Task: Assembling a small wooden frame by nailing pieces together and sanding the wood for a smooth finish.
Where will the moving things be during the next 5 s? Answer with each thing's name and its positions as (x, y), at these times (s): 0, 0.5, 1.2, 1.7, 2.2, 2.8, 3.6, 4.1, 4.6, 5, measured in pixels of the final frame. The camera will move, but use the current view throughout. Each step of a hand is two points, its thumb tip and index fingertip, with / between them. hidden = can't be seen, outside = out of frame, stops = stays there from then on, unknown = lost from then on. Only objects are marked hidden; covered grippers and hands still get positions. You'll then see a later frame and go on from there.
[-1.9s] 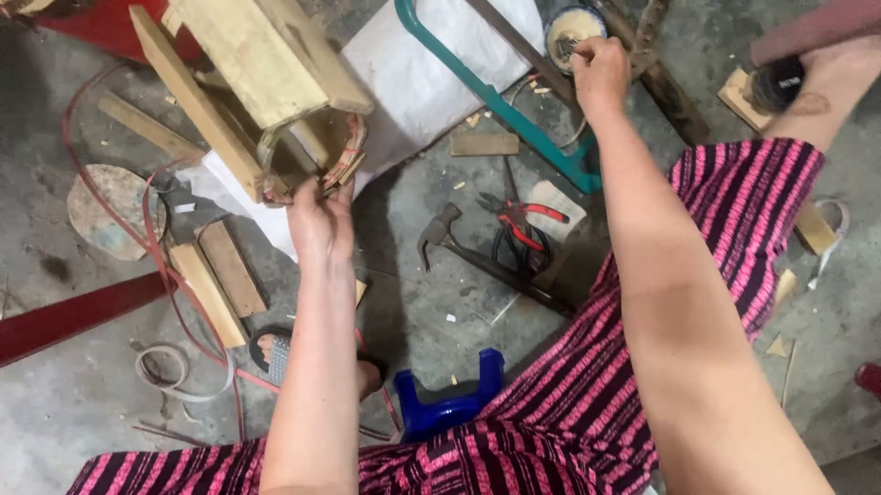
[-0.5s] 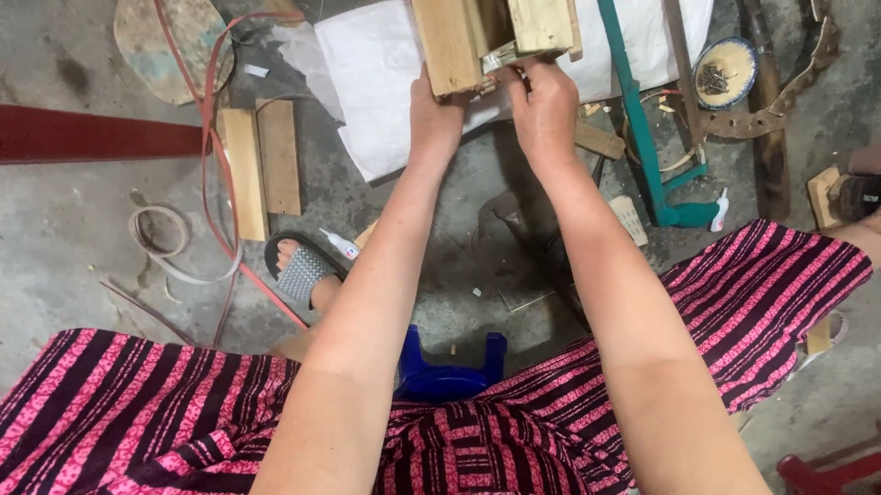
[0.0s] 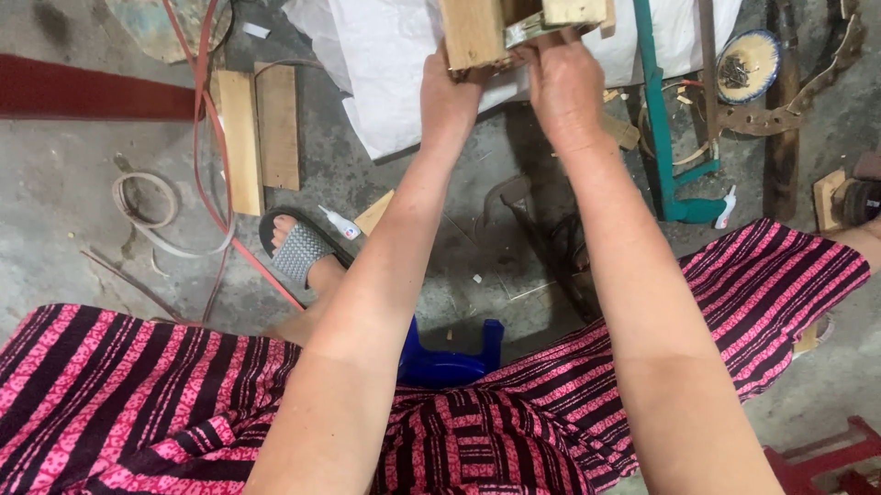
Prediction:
slatted wooden frame: (523, 28) (526, 24) (528, 23) (520, 35) (523, 40) (498, 50) (517, 25) (520, 15) (555, 9) (540, 7)
claw hammer: (534, 234) (534, 234) (534, 234) (534, 234) (534, 234) (534, 234) (536, 219) (568, 162) (547, 117) (550, 114)
left hand: (483, 69)/(453, 37) (472, 107)/(459, 101) (513, 66)/(502, 37) (514, 72)/(511, 76) (517, 64)/(507, 77) (510, 67)/(500, 64) (511, 58)/(509, 70) (505, 61)/(510, 54) (510, 76)/(515, 86) (523, 61)/(512, 75)
right hand: (530, 55)/(534, 39) (533, 42)/(541, 34) (530, 39)/(529, 25) (530, 52)/(535, 48) (529, 53)/(528, 37) (543, 63)/(540, 32) (537, 238)/(548, 218) (547, 198)/(562, 172) (532, 139)/(551, 141) (534, 140)/(551, 132)

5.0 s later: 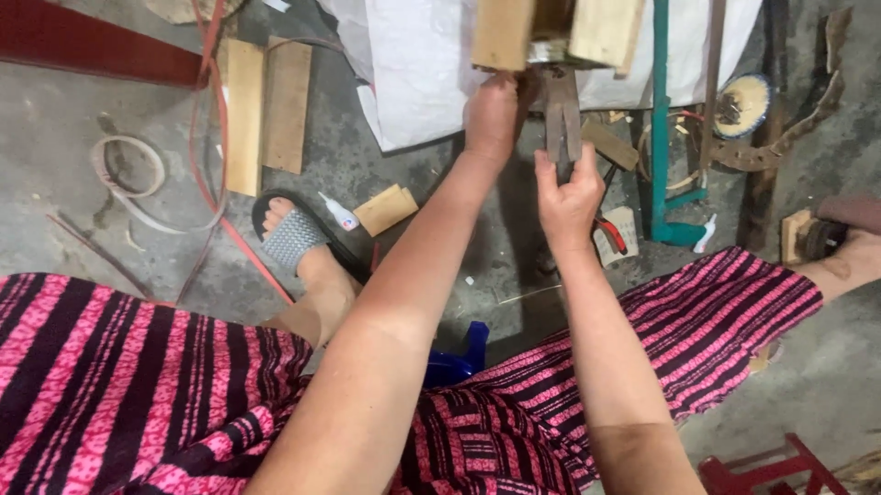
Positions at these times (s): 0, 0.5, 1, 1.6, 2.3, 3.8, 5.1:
slatted wooden frame: (553, 33) (540, 28) (494, 34) (509, 30) (543, 31) (528, 38) (539, 32)
claw hammer: (564, 135) (568, 130) (540, 177) (544, 180) (544, 180) (544, 180) (538, 170)
left hand: (531, 80)/(517, 92) (511, 81)/(511, 66) (499, 84)/(508, 57) (505, 80)/(515, 53) (511, 61)/outside (504, 58)/(501, 28) (519, 46)/(511, 20)
right hand: (541, 158)/(557, 151) (549, 152)/(557, 149) (525, 183)/(547, 175) (556, 13)/(552, 19) (572, 39)/(567, 27) (577, 30)/(566, 31) (521, 204)/(544, 169)

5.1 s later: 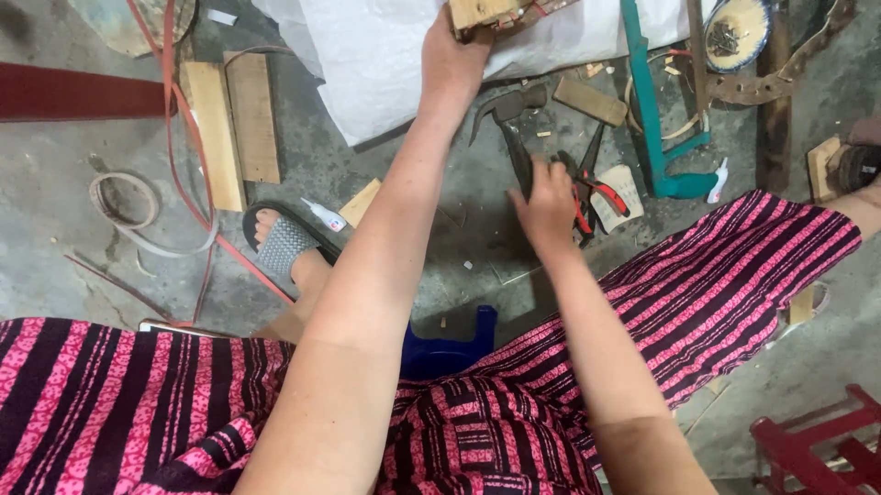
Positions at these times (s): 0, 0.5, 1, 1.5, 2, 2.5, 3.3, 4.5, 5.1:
slatted wooden frame: (502, 14) outside outside outside (533, 3) outside (524, 5) outside outside
claw hammer: (522, 158) (527, 167) (553, 94) (536, 89) (555, 90) (559, 86) (549, 89) (528, 188) (545, 210)
left hand: (483, 33)/(472, 7) (483, 44)/(469, 19) (485, 49)/(474, 20) (488, 40)/(478, 17) (489, 44)/(476, 7) (495, 33)/(481, 8) (493, 39)/(472, 3) outside (465, 39)/(441, 31)
right hand: (517, 193)/(535, 154) (530, 193)/(542, 170) (540, 136)/(551, 138) (533, 131)/(549, 137) (546, 131)/(559, 138) (550, 129)/(568, 114) (543, 127)/(555, 118) (523, 206)/(547, 195) (523, 197)/(552, 176)

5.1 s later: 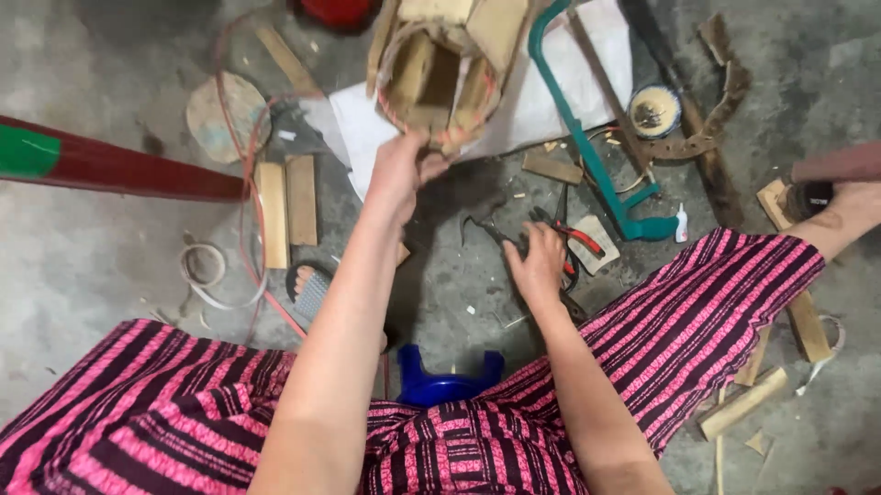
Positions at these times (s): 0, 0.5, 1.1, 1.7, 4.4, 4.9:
slatted wooden frame: (443, 66) (670, 140) (720, 245) (625, 285) (328, 137) (400, 202)
claw hammer: (512, 245) (476, 259) stops
left hand: (425, 131)/(417, 132) (511, 267)/(532, 282) (557, 193)/(577, 268) (571, 364)/(557, 298) (239, 108)/(247, 105) (361, 174)/(345, 129)
right hand: (504, 246)/(524, 227) outside/(858, 147) (859, 346)/(789, 326) (795, 302)/(720, 286) (538, 244)/(543, 235) (582, 264)/(585, 253)

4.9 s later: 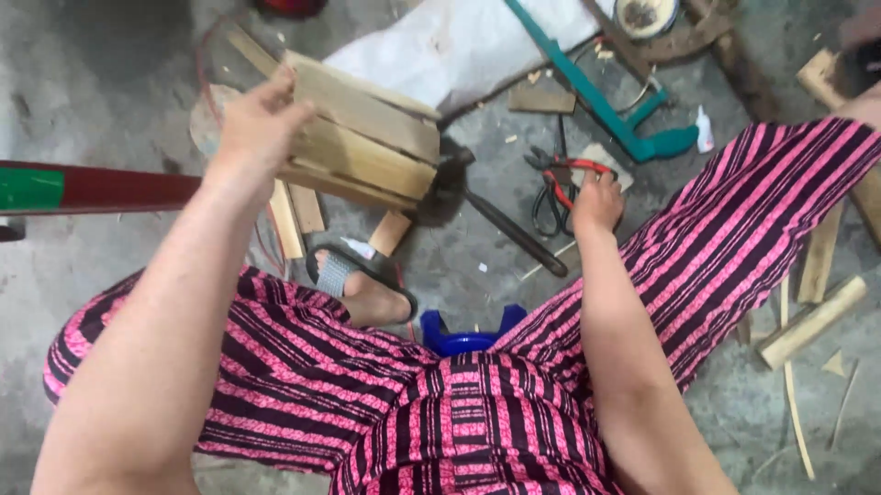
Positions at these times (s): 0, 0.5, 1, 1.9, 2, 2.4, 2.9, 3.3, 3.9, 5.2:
slatted wooden frame: (355, 135) (349, 137) (342, 107) (345, 125) (346, 123) (349, 131) (347, 134) (358, 157) (364, 134) (361, 94)
piece of sandpaper: (602, 168) (590, 157) (589, 160) (380, 120) (434, 87) (354, 98) (378, 80) (402, 110) (407, 104) (432, 117)
left hand: (306, 110)/(291, 77) (335, 131)/(320, 112) (346, 136)/(329, 105) (364, 154)/(346, 129) (363, 156)/(345, 131) (360, 160)/(350, 142) (366, 171)/(354, 147) (348, 156)/(346, 144) (305, 149)/(328, 129) (265, 117)/(283, 103)
right hand: (590, 186)/(591, 175) (591, 174)/(593, 174) (605, 180)/(613, 179) (416, 146)/(399, 111) (449, 111)/(446, 73) (382, 131)/(359, 110) (404, 100)/(385, 80) (415, 130)/(391, 108) (413, 137)/(395, 98) (418, 157)/(404, 119)

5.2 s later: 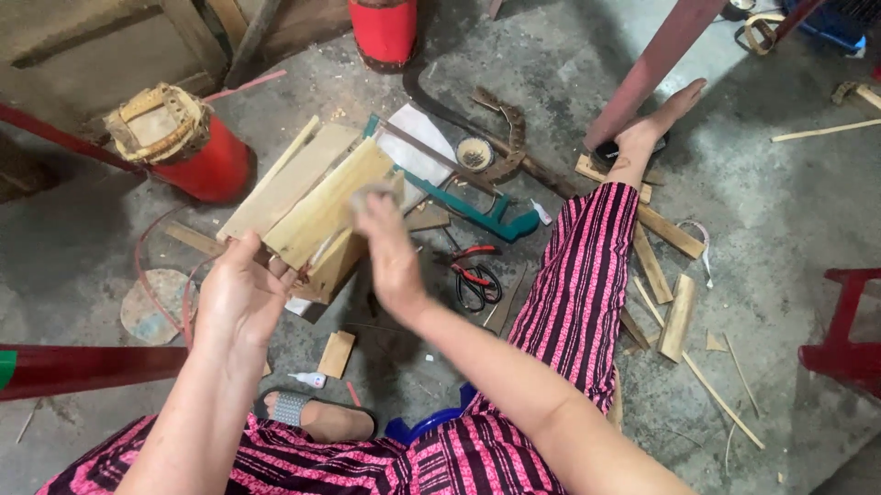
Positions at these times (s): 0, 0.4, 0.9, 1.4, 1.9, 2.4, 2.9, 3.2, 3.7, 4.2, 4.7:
slatted wooden frame: (314, 206) (306, 197) (318, 202) (329, 233) (326, 222) (315, 219) (312, 201) (303, 200) (294, 195) (296, 198) (308, 188)
piece of sandpaper: (372, 199) (350, 211) (339, 217) (320, 219) (338, 203) (339, 194) (326, 172) (328, 160) (351, 136) (371, 160) (305, 237)
left hand: (244, 237)/(254, 226) (227, 229)/(248, 222) (252, 238)/(263, 232) (286, 245)/(279, 247) (283, 239)/(279, 239) (290, 238)/(288, 232) (295, 249)/(298, 227) (317, 262)/(314, 244) (320, 258)/(316, 239) (251, 226)/(254, 210) (239, 221)/(228, 222)
right hand: (366, 233)/(351, 211) (356, 258)/(332, 231) (360, 249)/(337, 237) (345, 246)/(317, 234) (355, 231)/(327, 218) (364, 217)/(334, 202) (356, 219)/(325, 200) (353, 216)/(327, 192) (375, 165)/(350, 154) (386, 193)/(362, 169) (339, 254)/(306, 247)

